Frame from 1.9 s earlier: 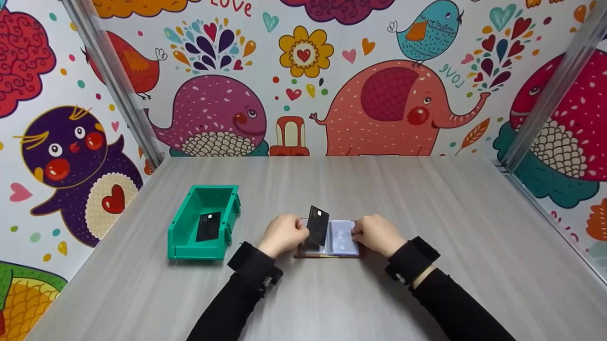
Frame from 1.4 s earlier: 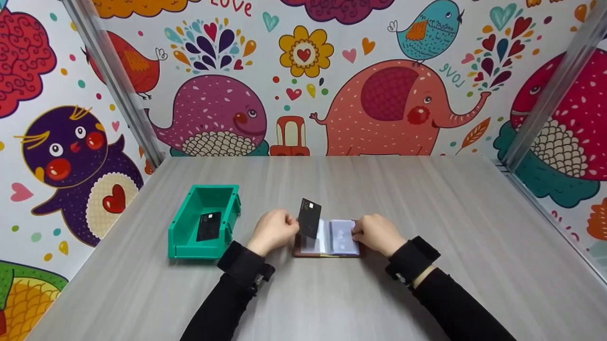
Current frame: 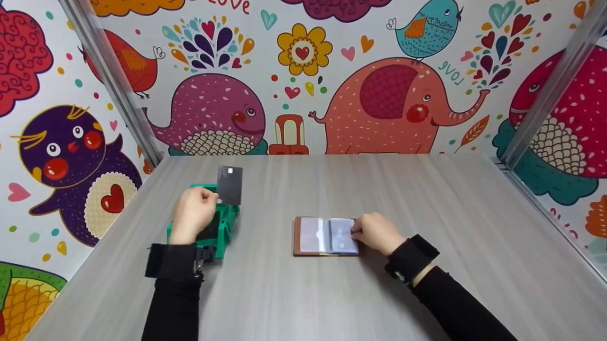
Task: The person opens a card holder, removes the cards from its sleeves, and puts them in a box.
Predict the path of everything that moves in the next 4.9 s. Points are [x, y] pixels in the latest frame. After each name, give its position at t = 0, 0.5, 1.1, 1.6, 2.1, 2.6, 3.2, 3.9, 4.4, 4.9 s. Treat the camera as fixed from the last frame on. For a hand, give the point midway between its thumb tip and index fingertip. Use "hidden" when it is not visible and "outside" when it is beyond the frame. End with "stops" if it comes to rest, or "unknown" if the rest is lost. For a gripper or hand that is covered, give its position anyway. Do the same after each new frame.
black chip card: [230, 186] [203, 189] [202, 202] [209, 210] [208, 226] stops
left hand: [214, 205] [187, 211] [187, 222] [195, 226] [195, 225] [201, 222] [225, 209] [260, 213] [282, 225] [295, 237]

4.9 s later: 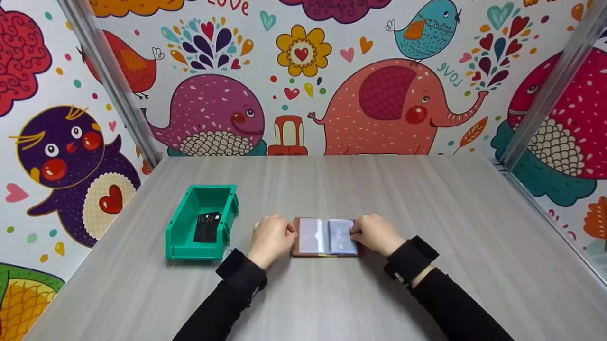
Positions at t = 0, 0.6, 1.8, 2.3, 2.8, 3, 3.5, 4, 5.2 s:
right hand: [352, 242] [353, 242] [351, 239] [349, 226] [348, 228] [349, 230] [351, 234] [348, 235] [345, 238]

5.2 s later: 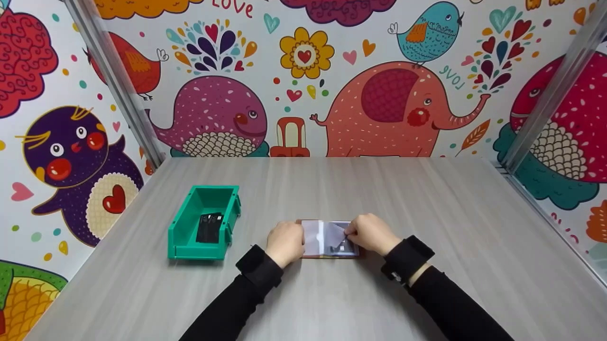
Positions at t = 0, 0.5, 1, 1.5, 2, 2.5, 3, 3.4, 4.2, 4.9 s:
brown card holder with clear sleeves: [327, 239] [327, 239] [328, 240] [336, 242] [345, 241] [345, 240] [344, 240] [343, 240] [338, 239] [328, 239]
left hand: [299, 251] [300, 249] [317, 239] [335, 241] [337, 250] [335, 249] [332, 247] [334, 247] [330, 246] [320, 239]

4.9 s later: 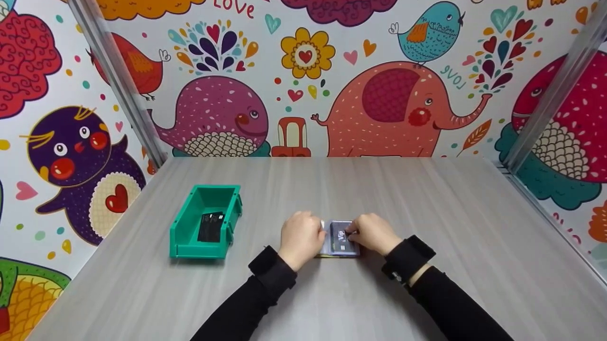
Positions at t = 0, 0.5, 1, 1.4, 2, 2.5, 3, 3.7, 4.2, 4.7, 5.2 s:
left hand: [320, 238] [309, 238] [302, 241] [299, 243] stops

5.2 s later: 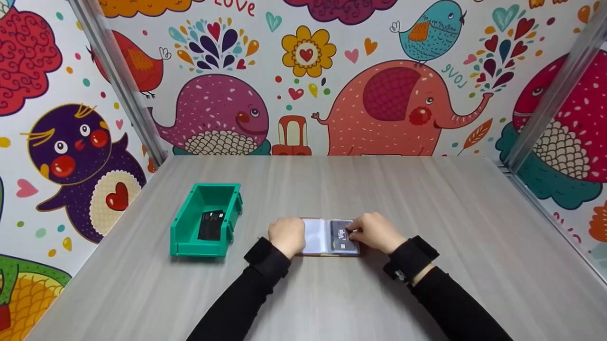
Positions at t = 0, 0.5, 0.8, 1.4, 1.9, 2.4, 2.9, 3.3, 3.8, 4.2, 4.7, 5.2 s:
left hand: [297, 242] [297, 241] [297, 242] [297, 242] [297, 242] [297, 242] [298, 242] [312, 237] [320, 238] [322, 242] stops

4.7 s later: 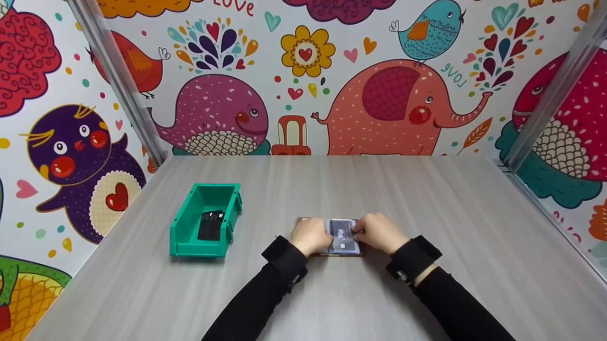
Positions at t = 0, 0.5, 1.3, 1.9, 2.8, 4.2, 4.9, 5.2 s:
black VIP card: [342, 235] [342, 235] [342, 235] [341, 235] [337, 235] [326, 232] [324, 231] [320, 227]
left hand: [324, 243] [325, 244] [328, 241] [329, 242] [326, 244] [314, 240] [309, 236] [305, 235]

